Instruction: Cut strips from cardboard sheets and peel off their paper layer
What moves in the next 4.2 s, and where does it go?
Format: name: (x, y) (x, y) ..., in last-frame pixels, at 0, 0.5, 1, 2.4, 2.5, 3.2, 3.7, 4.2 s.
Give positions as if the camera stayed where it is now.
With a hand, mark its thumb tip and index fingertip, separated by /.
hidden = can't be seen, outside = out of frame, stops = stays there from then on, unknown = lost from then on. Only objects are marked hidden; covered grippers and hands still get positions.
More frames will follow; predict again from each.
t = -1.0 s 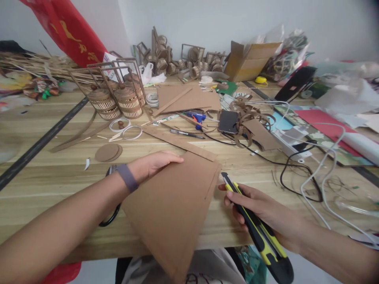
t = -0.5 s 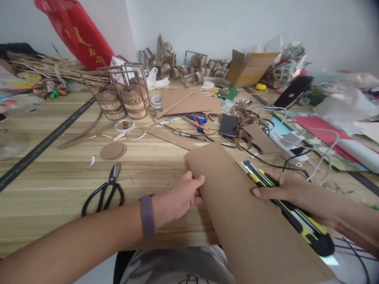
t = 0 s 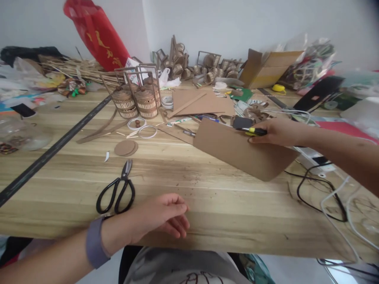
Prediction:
rectangular brown cardboard sheet: (243, 149) (196, 184) (191, 184) stops
yellow and black utility knife: (264, 133) (221, 166) (208, 163) hidden hidden (215, 170) (217, 172) (222, 173)
left hand: (194, 207)/(186, 213) (165, 148)/(167, 146) (184, 146)/(182, 137) (186, 150)/(182, 139) (186, 150)/(182, 139) (197, 154)/(194, 140) stops
right hand: (251, 138)/(253, 142) (204, 173)/(209, 171) (197, 164)/(200, 164) unknown

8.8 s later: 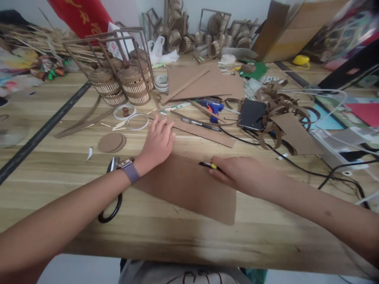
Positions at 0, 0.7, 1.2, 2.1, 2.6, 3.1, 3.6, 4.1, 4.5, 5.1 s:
rectangular brown cardboard sheet: (182, 184) (188, 181) (185, 182) (201, 192) (202, 192) (202, 193) (199, 191) (204, 194) (203, 194) (203, 199)
yellow and black utility knife: (221, 169) (182, 157) (184, 160) (187, 164) (183, 163) (185, 163) (244, 182) (204, 164) (166, 156) (171, 157)
left hand: (174, 135)/(173, 125) (171, 142)/(166, 128) (169, 141)/(165, 128) (169, 146)/(167, 133) (170, 146)/(167, 134) (172, 147)/(170, 136) (170, 146)/(169, 134) (175, 200)/(172, 176) (179, 204)/(175, 176) (175, 193)/(180, 173)
right hand: (211, 170)/(216, 170) (180, 158)/(187, 159) unknown

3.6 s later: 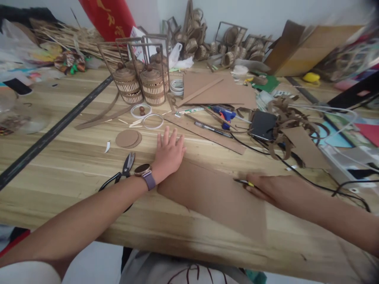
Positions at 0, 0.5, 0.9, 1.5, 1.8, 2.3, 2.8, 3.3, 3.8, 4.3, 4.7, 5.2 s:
rectangular brown cardboard sheet: (208, 193) (214, 196) (213, 196) (213, 201) (213, 201) (211, 197) (212, 200) (224, 171) (217, 188) (204, 195) (203, 194) (202, 192)
yellow and black utility knife: (256, 188) (221, 167) (188, 158) (193, 161) (231, 178) (266, 170) (278, 174) stops
left hand: (183, 147)/(182, 136) (185, 199)/(183, 176) (188, 203)/(185, 176) (184, 193)/(190, 174) (183, 197)/(188, 175) (185, 189)/(187, 167) (184, 193)/(190, 168) (193, 155)/(190, 162) (187, 195)/(187, 202) (181, 207)/(177, 215) (184, 209)/(177, 213) (185, 205)/(178, 212)
right hand: (247, 185)/(247, 186) (212, 166)/(213, 166) (184, 159)/(187, 159) (192, 161)/(193, 161) (231, 177)/(229, 180) (257, 167)/(255, 169) (233, 198)/(239, 185) (269, 168)/(262, 169) (267, 206)/(258, 206) (241, 219)/(235, 221) (239, 217)/(233, 219) (218, 227)/(222, 202)

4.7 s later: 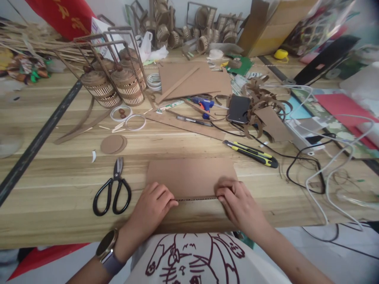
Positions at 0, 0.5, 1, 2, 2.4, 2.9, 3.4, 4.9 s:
left hand: (175, 198)/(170, 203) (176, 195)/(172, 202) (179, 195)/(174, 194) (178, 186)/(177, 185) stops
right hand: (222, 194)/(218, 197) (205, 206)/(208, 185) (202, 202)/(208, 184) (203, 202)/(208, 184) (203, 200)/(208, 185) stops

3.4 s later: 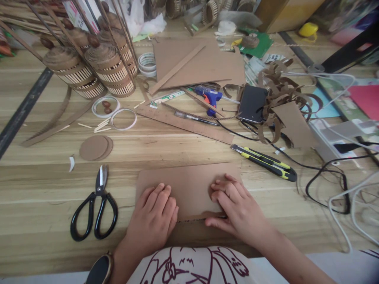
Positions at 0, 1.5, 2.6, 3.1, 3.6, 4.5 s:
left hand: (175, 205)/(174, 202) (174, 204)/(173, 202) (175, 200)/(176, 194) (177, 196)/(180, 179) stops
right hand: (204, 222)/(211, 200) (204, 220)/(210, 199) (203, 215)/(203, 187) (202, 202)/(198, 181) (206, 191)/(200, 176) (208, 187)/(201, 175)

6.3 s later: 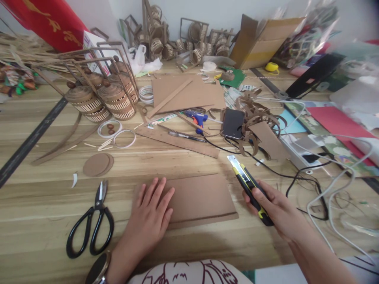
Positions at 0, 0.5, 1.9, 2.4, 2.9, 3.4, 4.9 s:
rectangular brown cardboard sheet: (184, 201) (184, 202) (175, 192) (176, 191) (174, 187) (174, 185) (175, 182)
yellow and black utility knife: (252, 190) (255, 195) (244, 196) (242, 199) (241, 199) (238, 192) (238, 196)
left hand: (170, 206)/(173, 190) (171, 209)/(172, 190) (183, 204)/(179, 203) (187, 231)/(205, 214) (187, 222)/(200, 201) (188, 206)/(200, 196) (191, 200)/(202, 189)
right hand: (250, 186)/(246, 199) (255, 191)/(251, 203) (247, 202)/(238, 187) (245, 203)/(233, 189) (245, 204)/(232, 189) (243, 198)/(231, 183) (242, 203)/(235, 188)

